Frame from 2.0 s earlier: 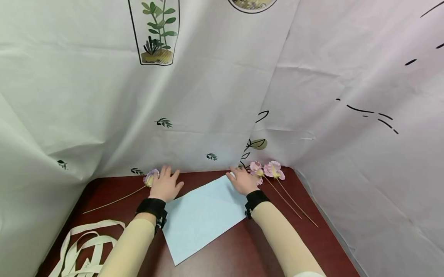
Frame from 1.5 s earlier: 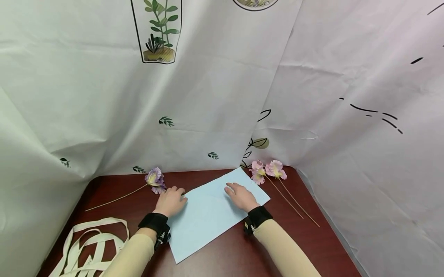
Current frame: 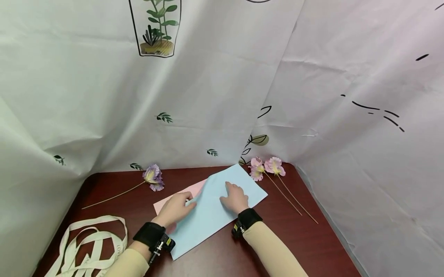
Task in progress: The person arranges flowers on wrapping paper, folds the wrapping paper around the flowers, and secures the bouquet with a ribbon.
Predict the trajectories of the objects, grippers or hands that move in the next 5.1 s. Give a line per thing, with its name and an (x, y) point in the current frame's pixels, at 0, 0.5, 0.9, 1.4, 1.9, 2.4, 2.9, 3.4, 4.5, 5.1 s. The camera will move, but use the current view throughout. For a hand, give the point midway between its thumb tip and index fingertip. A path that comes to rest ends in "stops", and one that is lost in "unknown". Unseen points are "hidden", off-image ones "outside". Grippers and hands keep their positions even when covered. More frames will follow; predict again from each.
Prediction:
left hand: (193, 206) (207, 212) (210, 209) (193, 209) (187, 215) (185, 217) (182, 217) (179, 214) (192, 224) (191, 223)
right hand: (224, 191) (215, 193) (216, 198) (218, 199) (230, 205) (248, 217) (253, 226) (239, 213) (233, 223) (228, 215)

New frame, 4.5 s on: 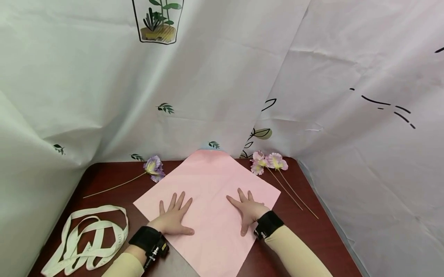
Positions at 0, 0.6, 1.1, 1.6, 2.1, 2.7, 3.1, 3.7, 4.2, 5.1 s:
right hand: (234, 217) (229, 209) unknown

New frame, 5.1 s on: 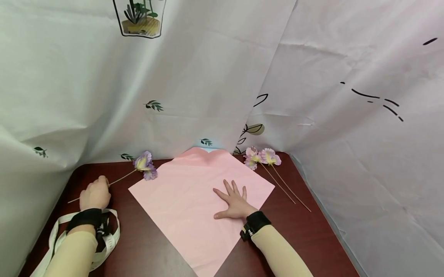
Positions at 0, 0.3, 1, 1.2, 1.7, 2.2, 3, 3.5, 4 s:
purple flower with stem: (131, 172) (147, 164) (195, 174) (195, 169) (199, 164) (203, 166) (203, 168) (204, 168) (204, 171)
left hand: (104, 190) (124, 181) (173, 186) (179, 183) (193, 176) (202, 179) stops

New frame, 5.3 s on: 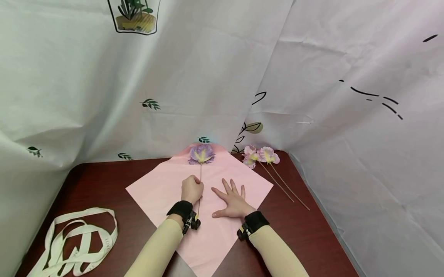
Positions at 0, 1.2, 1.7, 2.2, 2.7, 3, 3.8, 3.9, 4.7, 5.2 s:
left hand: (201, 185) (203, 191) (202, 193) (185, 183) (186, 198) (190, 202) stops

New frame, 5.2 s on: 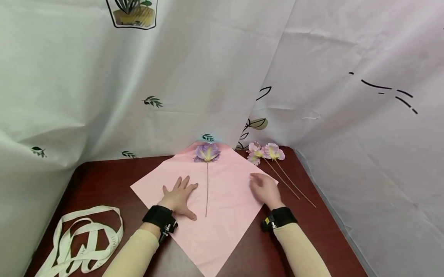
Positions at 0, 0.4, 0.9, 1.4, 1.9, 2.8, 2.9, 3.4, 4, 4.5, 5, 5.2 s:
pink flower with stem: (266, 161) (266, 161) (267, 161) (267, 162) (271, 161) (246, 156) (243, 157) (220, 164) (203, 168) stops
right hand: (253, 179) (287, 176) (287, 183) (288, 184) (289, 179) (244, 184) (240, 185) (214, 196) (205, 196) (206, 193) stops

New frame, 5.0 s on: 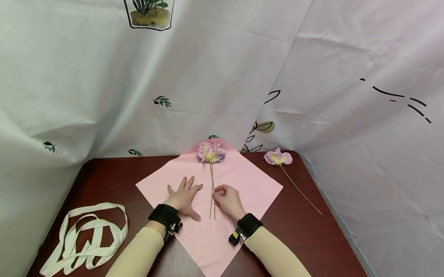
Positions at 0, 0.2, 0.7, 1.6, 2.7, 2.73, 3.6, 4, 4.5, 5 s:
right hand: (214, 195) (214, 194) (214, 194) (217, 192) (269, 179) (272, 179) (305, 192) stops

